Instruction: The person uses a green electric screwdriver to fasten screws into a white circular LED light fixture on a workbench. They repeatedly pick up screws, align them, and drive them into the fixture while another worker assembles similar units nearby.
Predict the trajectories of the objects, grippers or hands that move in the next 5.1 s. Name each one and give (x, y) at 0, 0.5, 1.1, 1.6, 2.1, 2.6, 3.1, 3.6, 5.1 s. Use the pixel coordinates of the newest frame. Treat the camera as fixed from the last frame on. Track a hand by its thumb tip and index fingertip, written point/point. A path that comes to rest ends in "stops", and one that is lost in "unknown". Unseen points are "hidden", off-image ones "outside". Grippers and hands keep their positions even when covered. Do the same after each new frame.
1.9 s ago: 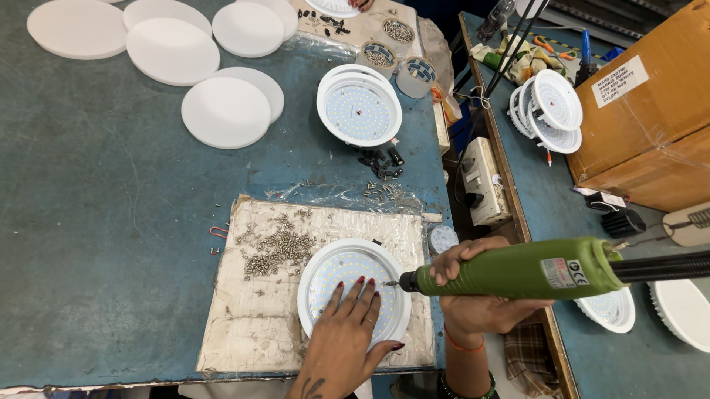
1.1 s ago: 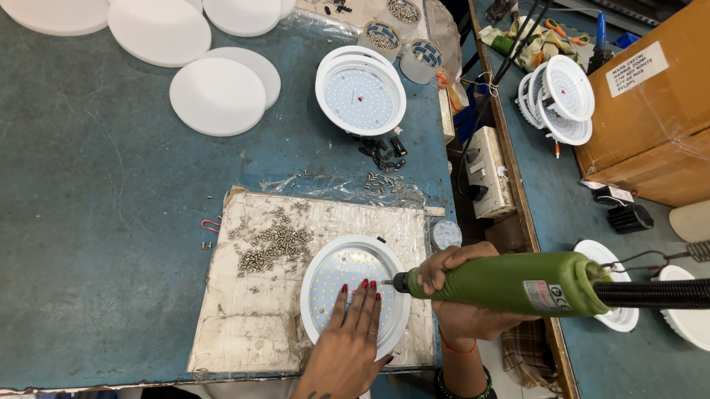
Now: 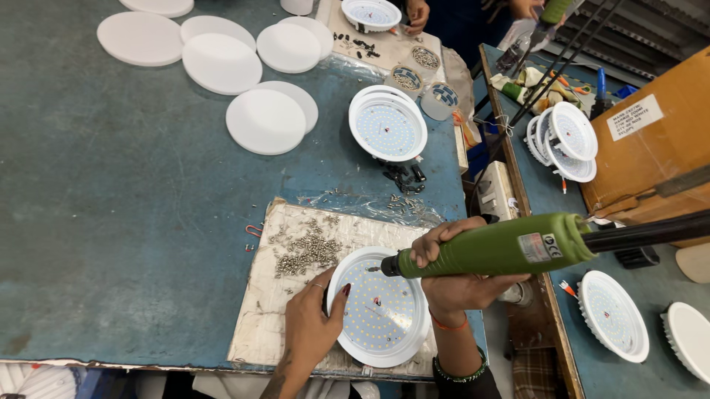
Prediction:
green electric screwdriver: (488, 249) (461, 244) (435, 251) (467, 271) (429, 313) (404, 310) (430, 308) (524, 342) (553, 332)
left hand: (340, 291)/(336, 268) (341, 291)/(339, 266) (340, 297)/(337, 273) (341, 289)/(340, 266) (343, 287)/(344, 268) (343, 287)/(344, 273) (342, 285)/(343, 270) (348, 290)/(347, 283) (338, 282)/(339, 273)
right hand: (534, 283)/(451, 241) (514, 281)/(441, 238) (502, 297)/(425, 252) (540, 299)/(450, 263) (527, 338)/(429, 294) (517, 342)/(419, 296) (525, 323)/(432, 285) (600, 378)/(495, 325) (595, 348)/(498, 302)

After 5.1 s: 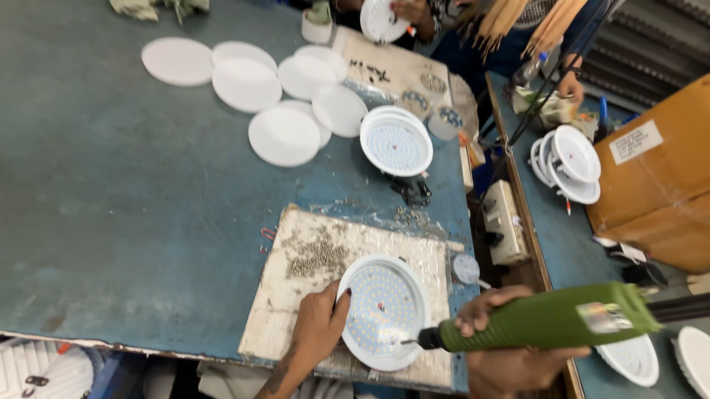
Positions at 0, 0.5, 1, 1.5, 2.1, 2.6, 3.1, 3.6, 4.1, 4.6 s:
green electric screwdriver: (538, 321) (637, 264) (638, 241) (606, 217) stops
white round LED light fixture: (383, 311) (373, 176) (397, 141) stops
white round LED light fixture: (628, 355) (628, 355) (628, 355) (622, 338) (555, 365) (379, 322) (377, 325) stops
left hand: (345, 290)/(346, 283) (338, 181)/(345, 187) (373, 159)/(369, 157) (357, 170)/(329, 151) (305, 226)/(311, 215) (340, 291)/(341, 280) (336, 300)/(338, 285) (335, 304)/(339, 289) stops
right hand: (594, 359)/(499, 313) (587, 336)/(568, 296) (539, 319)/(527, 286) (570, 343)/(599, 337) (582, 388)/(585, 384) (381, 390)/(380, 373) (368, 363)/(362, 314) (365, 368)/(358, 319) (358, 362)/(362, 312) (356, 357)/(364, 307)

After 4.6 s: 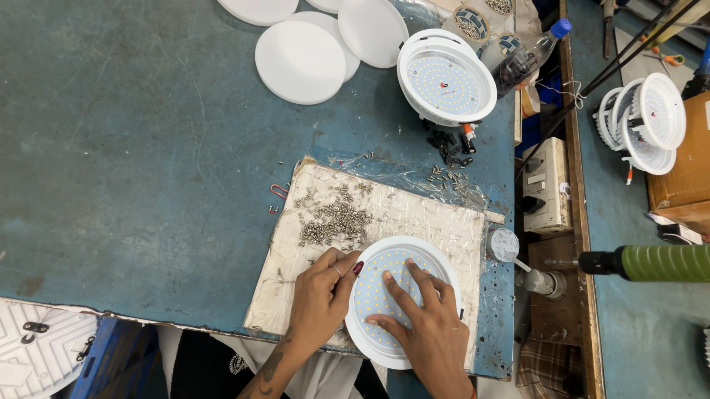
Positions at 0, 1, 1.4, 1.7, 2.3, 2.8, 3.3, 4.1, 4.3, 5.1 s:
left hand: (350, 269)/(358, 252) (352, 270)/(359, 254) (357, 274)/(358, 253) (370, 287)/(361, 259) (369, 286)/(359, 265) (369, 287)/(358, 267) (367, 288)/(352, 267) stops
right hand: (371, 322)/(384, 272) (367, 317)/(389, 270) (402, 318)/(408, 281) (388, 341)/(391, 289) (385, 338)/(392, 290) (383, 339)/(389, 289) (443, 303)/(452, 278) (409, 319)/(429, 286) stops

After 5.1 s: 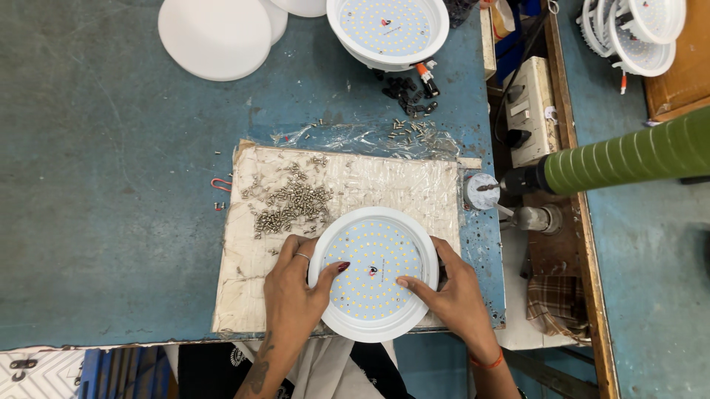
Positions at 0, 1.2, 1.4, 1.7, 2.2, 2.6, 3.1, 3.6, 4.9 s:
green electric screwdriver: (621, 158) (621, 158) (656, 210) (693, 215) (655, 230) (656, 243) (626, 241) (618, 242) (603, 232)
small metal screw: hidden hidden hidden hidden (322, 216) (341, 224) (359, 241) (361, 241) (410, 237)
left hand: (342, 264)/(327, 245) (288, 214)/(285, 197) (309, 204)/(307, 191) (300, 190)/(302, 183) (317, 217)/(328, 223) (336, 232)/(335, 219) (352, 244)/(356, 224) (354, 248)/(364, 218) (408, 334)/(387, 255)
right hand: (397, 283)/(415, 244) (689, 242)/(663, 171) outside/(673, 148) outside/(659, 159) outside/(538, 195) (705, 256)/(518, 194) (659, 266)/(497, 199) (653, 269)/(495, 202) (617, 269)/(517, 202)

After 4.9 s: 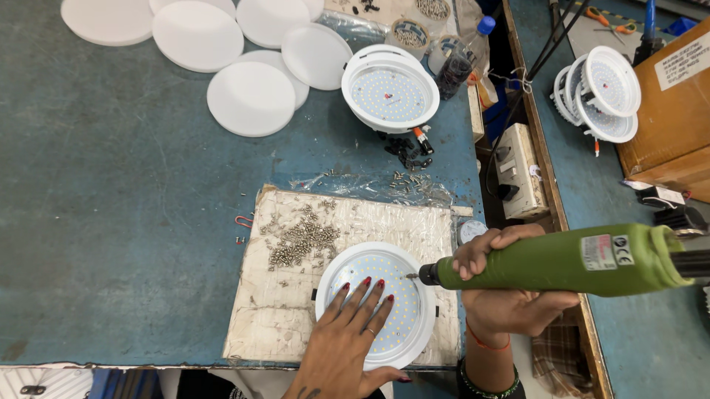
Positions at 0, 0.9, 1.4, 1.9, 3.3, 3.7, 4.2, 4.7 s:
green electric screwdriver: (555, 263) (542, 268) (510, 262) (583, 269) (539, 265) (541, 265) (464, 239) (457, 238)
small metal screw: hidden hidden hidden hidden (360, 291) (359, 294) (349, 272) (347, 272)
left hand: (407, 377)/(387, 296) (409, 377)/(385, 299) (411, 376)/(386, 299) (369, 328)/(368, 286) (354, 295)/(342, 271) (362, 297)/(354, 264) (341, 291)/(319, 261) (336, 287)/(330, 265)
right hand: (586, 304)/(501, 246) (561, 309)/(485, 250) (524, 301)/(459, 247) (663, 324)/(540, 258) (600, 325)/(471, 259) (594, 321)/(471, 252) (485, 281)/(421, 228) (468, 281)/(412, 228)

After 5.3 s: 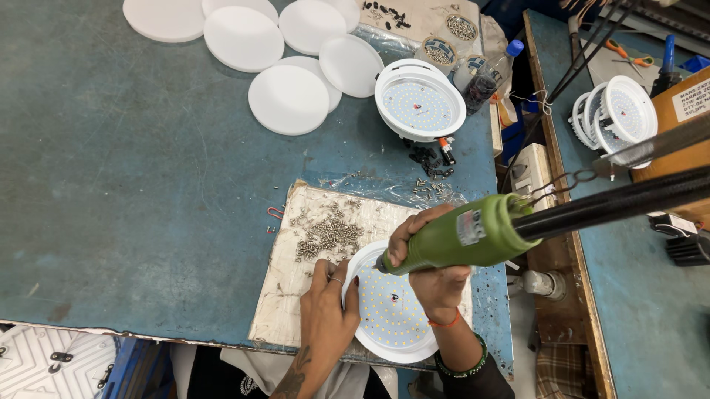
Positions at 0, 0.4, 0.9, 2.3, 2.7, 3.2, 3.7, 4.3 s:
green electric screwdriver: (457, 237) (576, 245) (561, 255) (459, 233) (465, 230) (500, 232) (562, 249) (581, 271)
left hand: (351, 283)/(347, 262) (316, 257)/(318, 241) (385, 277)/(385, 272) (354, 267)/(350, 259) (353, 267)/(348, 258) (349, 265)/(347, 258) (320, 243)/(317, 240) (317, 244)/(306, 244)
right hand: (472, 276)/(420, 231) (618, 289)/(516, 231) (599, 299)/(492, 239) (474, 272)/(420, 228) (483, 269)/(422, 227) (528, 270)/(450, 227) (601, 293)/(503, 242) (627, 324)/(508, 257)

